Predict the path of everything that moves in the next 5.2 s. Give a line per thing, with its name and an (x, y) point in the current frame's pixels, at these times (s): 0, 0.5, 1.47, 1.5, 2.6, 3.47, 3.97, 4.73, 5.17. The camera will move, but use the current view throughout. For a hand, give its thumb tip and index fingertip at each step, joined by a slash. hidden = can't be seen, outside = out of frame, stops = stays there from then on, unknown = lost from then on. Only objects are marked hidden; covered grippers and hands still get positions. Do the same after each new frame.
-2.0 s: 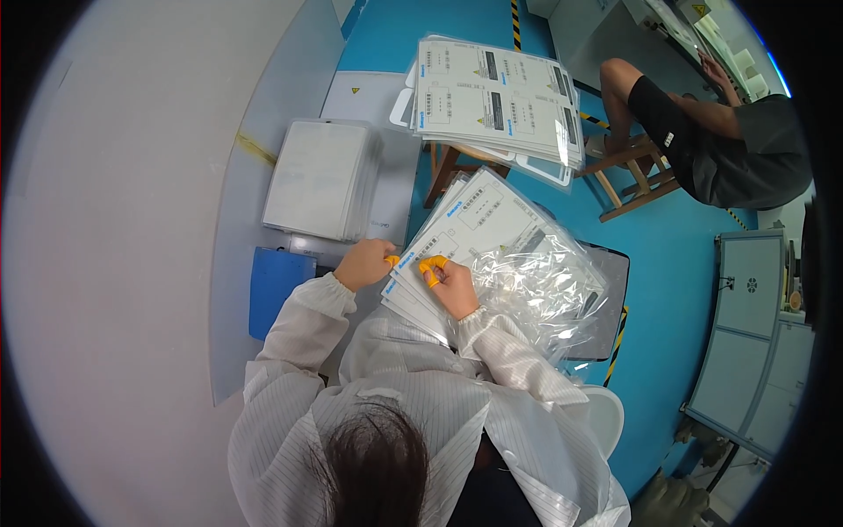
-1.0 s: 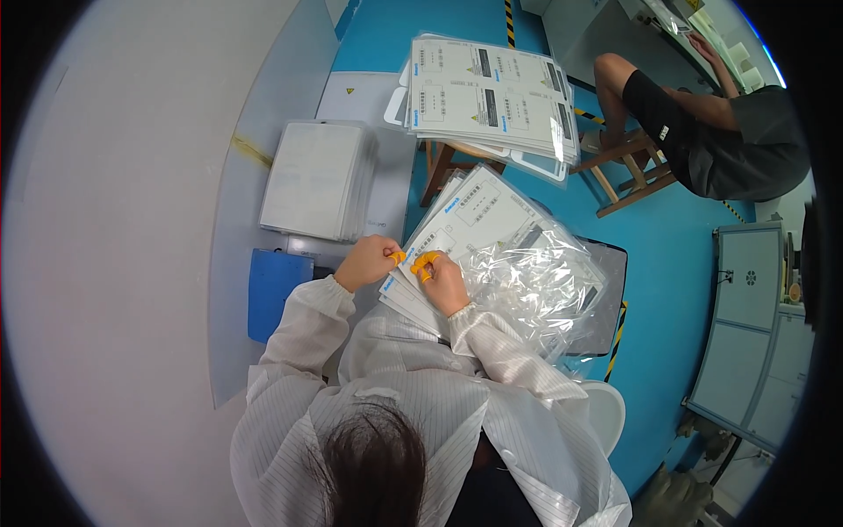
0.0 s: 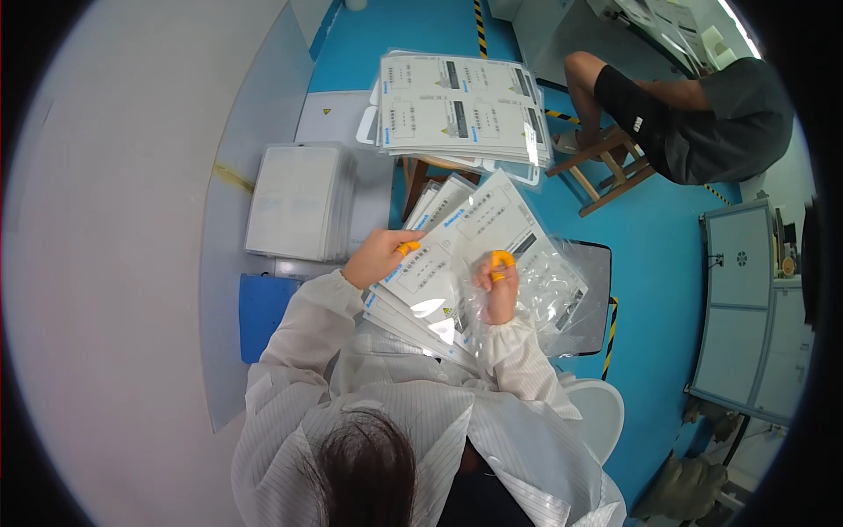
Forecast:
printed white label sheet: (477, 261) (459, 108) (462, 100) (462, 100) (462, 100) (462, 100) (462, 100) hidden hidden
printed white label sheet: hidden (480, 282) (477, 269) (478, 268) (477, 265) (471, 264) (469, 260) (474, 96) (466, 97)
bunch of clear plastic film: (531, 287) (655, 333) (542, 292) (531, 293) (520, 291) (525, 288) (535, 294) (555, 436) (566, 430)
left hand: (411, 249)/(422, 237) (357, 132)/(362, 124) (385, 236)/(376, 241) (381, 252)/(372, 256) (373, 283)/(375, 279) (369, 284)/(378, 280) (398, 253)/(406, 240) (376, 119)/(378, 110) (375, 115)/(370, 109)
right hand: (501, 263)/(498, 262) (681, 386)/(678, 387) (538, 289)/(523, 279) (508, 281)/(494, 272) (398, 288)/(409, 280) (461, 265)/(458, 259) (484, 267)/(482, 262) (547, 431)/(546, 427) (607, 453)/(604, 452)

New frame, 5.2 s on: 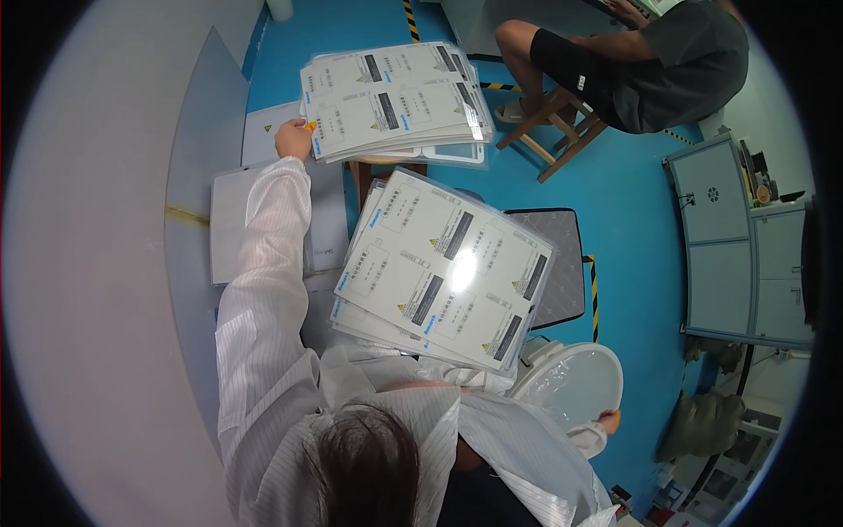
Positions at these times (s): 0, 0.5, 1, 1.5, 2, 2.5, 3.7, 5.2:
printed white label sheet: (449, 267) (449, 267) (449, 267) (449, 267) (449, 267) (446, 259) (445, 262) (403, 171)
left hand: (307, 128)/(302, 122) (310, 116)/(310, 109) (308, 124)/(304, 109) (311, 120)/(310, 115) (308, 125)/(305, 119) (333, 289)/(333, 285) (335, 290)/(338, 280) (288, 184)/(295, 171)
right hand: (615, 410)/(612, 409) (648, 321)/(649, 312) (640, 328)/(641, 318) (639, 325)/(640, 314) (634, 315)/(635, 304) (480, 260)/(473, 248) (365, 294)/(369, 288) (633, 310)/(630, 317)

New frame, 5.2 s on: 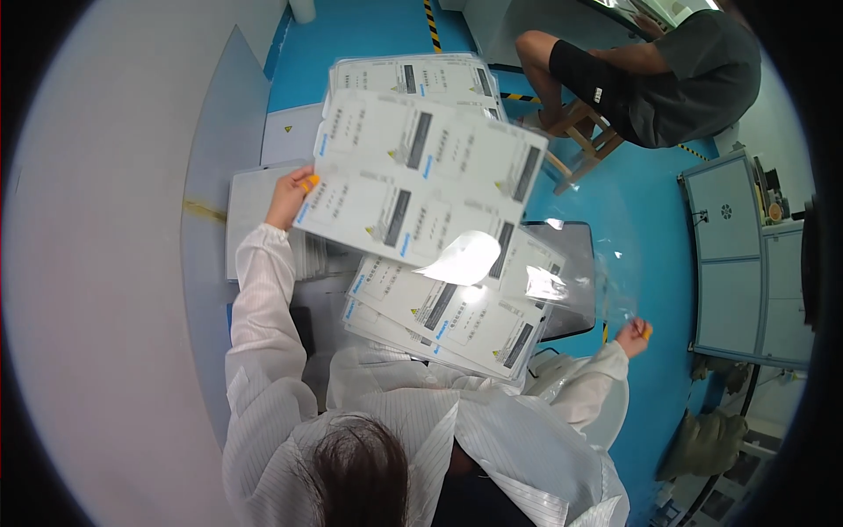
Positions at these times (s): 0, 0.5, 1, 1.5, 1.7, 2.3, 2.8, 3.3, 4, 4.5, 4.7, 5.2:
printed white label sheet: (416, 178) (403, 102) (399, 100) (399, 100) (399, 100) (399, 100) (399, 100) (399, 100) hidden hidden hidden hidden
printed white label sheet: (454, 296) (454, 296) (454, 296) (423, 272) (432, 270) (433, 268) (435, 270) (436, 270) (401, 128) (408, 100) stops
bunch of clear plastic film: (593, 263) (592, 304) (522, 274) (490, 282) (490, 285) (494, 282) (488, 279) (496, 261) (622, 284) (627, 308) (632, 300) (518, 267)
left hand: (303, 188)/(309, 175) (323, 124)/(319, 119) (349, 208)/(349, 206) (346, 282)/(349, 281) (349, 283)/(353, 277) (348, 284)/(353, 283) (343, 294)/(357, 282) (355, 281)/(368, 266) (304, 163)/(308, 152) (326, 119)/(321, 116) (323, 124)/(318, 120) (352, 258)/(355, 252)
right hand: (636, 316)/(633, 323) (666, 352)/(659, 353) (500, 277)/(496, 270) (377, 299)/(385, 285) (366, 312)/(377, 295) (381, 284)/(389, 276) (385, 291)/(385, 289) (484, 237)/(478, 247) (669, 353)/(669, 347) (684, 365)/(683, 354) (690, 354)/(689, 339) (509, 283)/(483, 275)

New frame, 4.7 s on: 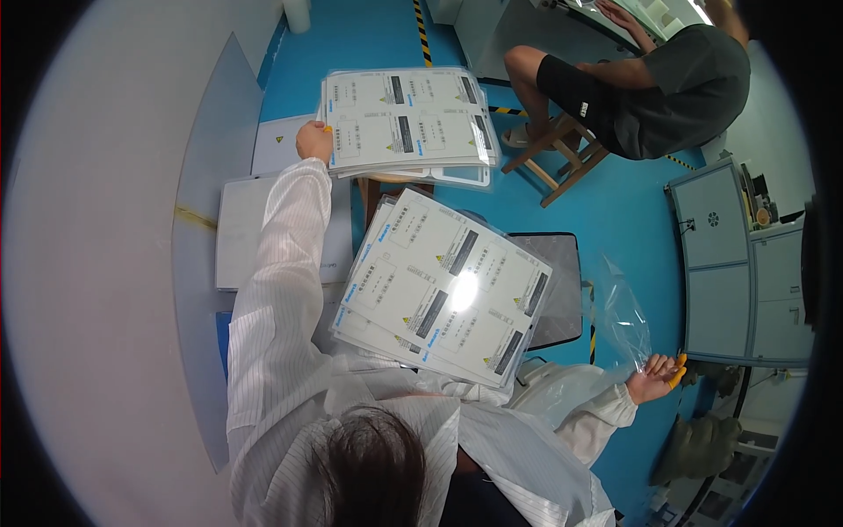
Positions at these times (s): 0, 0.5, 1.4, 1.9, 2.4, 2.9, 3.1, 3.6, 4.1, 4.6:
bunch of clear plastic film: (626, 316) (513, 279) (452, 284) (444, 281) (448, 289) (458, 285) (460, 280) (478, 281) (476, 282) (482, 271)
left hand: (328, 130)/(324, 126) (350, 264)/(354, 258) (339, 299)/(338, 292) (337, 297)/(338, 292) (344, 296)/(349, 292) (344, 296)/(349, 292) (346, 299)/(351, 292) stops
right hand: (683, 370)/(682, 355) (504, 295)/(479, 286) (387, 293)/(376, 299) (388, 287)/(381, 300) (360, 312)/(366, 299) (369, 308)/(370, 301) (378, 301)/(376, 294) (397, 283)/(394, 276) (391, 288)/(390, 282) (480, 252)/(472, 248)

